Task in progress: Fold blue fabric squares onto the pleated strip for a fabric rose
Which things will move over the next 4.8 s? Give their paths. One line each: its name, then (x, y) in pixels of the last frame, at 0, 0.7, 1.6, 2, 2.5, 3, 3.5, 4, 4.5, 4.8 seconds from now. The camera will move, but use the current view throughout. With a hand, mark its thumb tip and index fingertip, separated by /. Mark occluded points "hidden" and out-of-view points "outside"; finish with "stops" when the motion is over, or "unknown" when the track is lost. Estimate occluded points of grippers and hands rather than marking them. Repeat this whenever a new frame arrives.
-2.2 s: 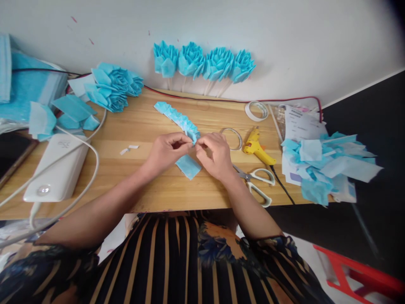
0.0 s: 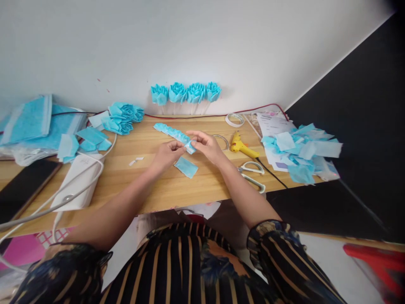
right hand: (190, 143)/(185, 134) (192, 143)/(186, 135) (189, 145)/(185, 130) (189, 146)/(187, 130) (190, 141)/(192, 149) (187, 146)/(189, 151) (188, 147)/(191, 152) stops

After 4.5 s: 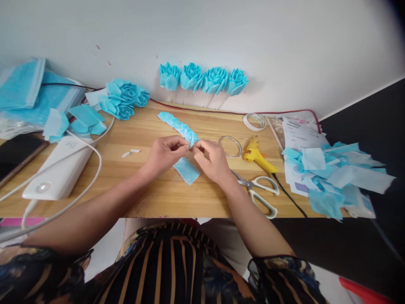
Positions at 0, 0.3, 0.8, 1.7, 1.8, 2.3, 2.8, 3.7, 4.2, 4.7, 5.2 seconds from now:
left hand: (188, 148)/(189, 152) (189, 149)/(190, 152) (189, 148)/(189, 153) (186, 142)/(183, 146) (187, 142)/(183, 146) (190, 142)/(186, 151) (191, 148)/(188, 151) (190, 145)/(188, 150) (190, 148)/(189, 153) stops
right hand: (195, 149)/(195, 156) (193, 149)/(196, 156) (195, 150)/(195, 156) (205, 139)/(205, 147) (206, 138)/(205, 135) (196, 147)/(198, 126) (195, 149)/(195, 128) (205, 139)/(203, 144) (194, 148)/(197, 155) stops

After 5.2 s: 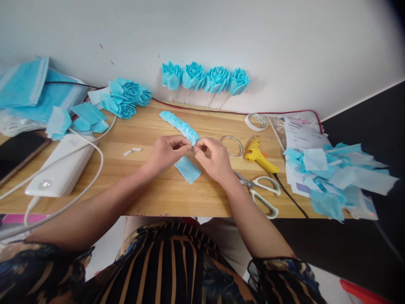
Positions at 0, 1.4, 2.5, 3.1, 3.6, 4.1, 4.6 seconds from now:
right hand: (195, 148)/(198, 154) (195, 149)/(195, 129) (204, 140)/(204, 142) (196, 147)/(197, 152) (196, 147)/(196, 153) (197, 147)/(193, 151) (197, 147)/(192, 150)

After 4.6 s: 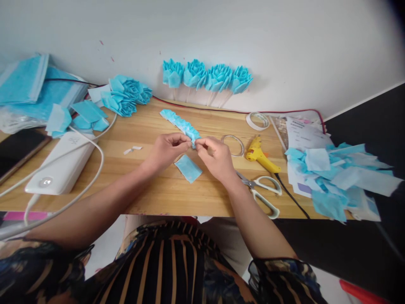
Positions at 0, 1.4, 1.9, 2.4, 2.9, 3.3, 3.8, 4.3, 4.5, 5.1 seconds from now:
folded blue fabric petal: (194, 142) (194, 141) (194, 141) (194, 141) (200, 139) (198, 140) (197, 141) (201, 147) (199, 142) (198, 139)
left hand: (192, 144)/(191, 148) (192, 143)/(190, 147) (191, 144)/(190, 148) (193, 145)/(190, 149) (194, 142)/(189, 148) (197, 146)/(192, 147) (192, 143)/(189, 147) (197, 152)/(192, 153) (196, 147)/(192, 149) (193, 143)/(190, 147)
right hand: (198, 146)/(193, 149) (196, 145)/(192, 146) (196, 144)/(191, 148) (198, 145)/(191, 149) (199, 143)/(200, 124) (197, 144)/(198, 126) (201, 143)/(197, 126) (203, 138)/(199, 126) (210, 132)/(202, 125) (201, 140)/(200, 126)

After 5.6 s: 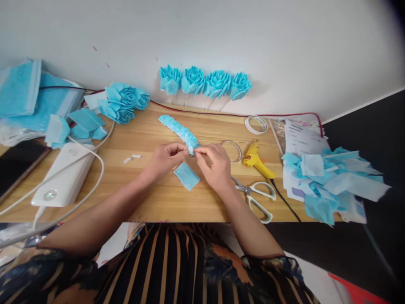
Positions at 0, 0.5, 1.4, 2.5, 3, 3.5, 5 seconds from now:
folded blue fabric petal: (192, 149) (192, 149) (193, 150) (113, 112) (160, 152) (186, 156) (196, 154)
small white tape backing strip: hidden hidden hidden (136, 159) hidden hidden (131, 167)
left hand: (191, 153)/(188, 155) (191, 155)/(191, 159) (191, 155)/(191, 158) (109, 119)/(106, 128) (151, 156)/(150, 159) (176, 156)/(175, 159) (182, 155)/(190, 157)
right hand: (197, 153)/(193, 155) (196, 155)/(192, 157) (198, 154)/(193, 158) (132, 156)/(138, 164) (171, 131)/(163, 126) (188, 148)/(183, 137) (203, 151)/(202, 142)

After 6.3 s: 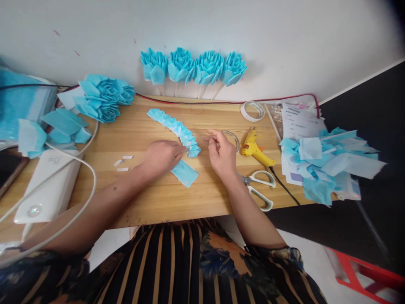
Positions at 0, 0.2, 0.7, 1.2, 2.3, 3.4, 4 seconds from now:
pleated blue fabric strip: (175, 125) (175, 125) (175, 125) (175, 125) (177, 126) (160, 125) (160, 125)
folded blue fabric petal: (194, 150) (193, 151) (192, 151) (192, 150) (191, 149) (189, 137) (189, 137)
flat blue fabric square: (185, 173) (185, 173) (185, 173) (185, 173) (185, 173) (188, 170) (212, 197)
left hand: (178, 151)/(182, 154) (179, 151)/(182, 155) (178, 151)/(182, 155) (180, 149)/(187, 148) (155, 112)/(157, 104) (167, 156)/(179, 149) (173, 158)/(186, 152)
right hand: (210, 140)/(204, 132) (204, 147)/(194, 135) (202, 150)/(194, 136) (209, 145)/(203, 131) (199, 148)/(198, 149) (197, 160)/(196, 160) (220, 194)/(220, 194)

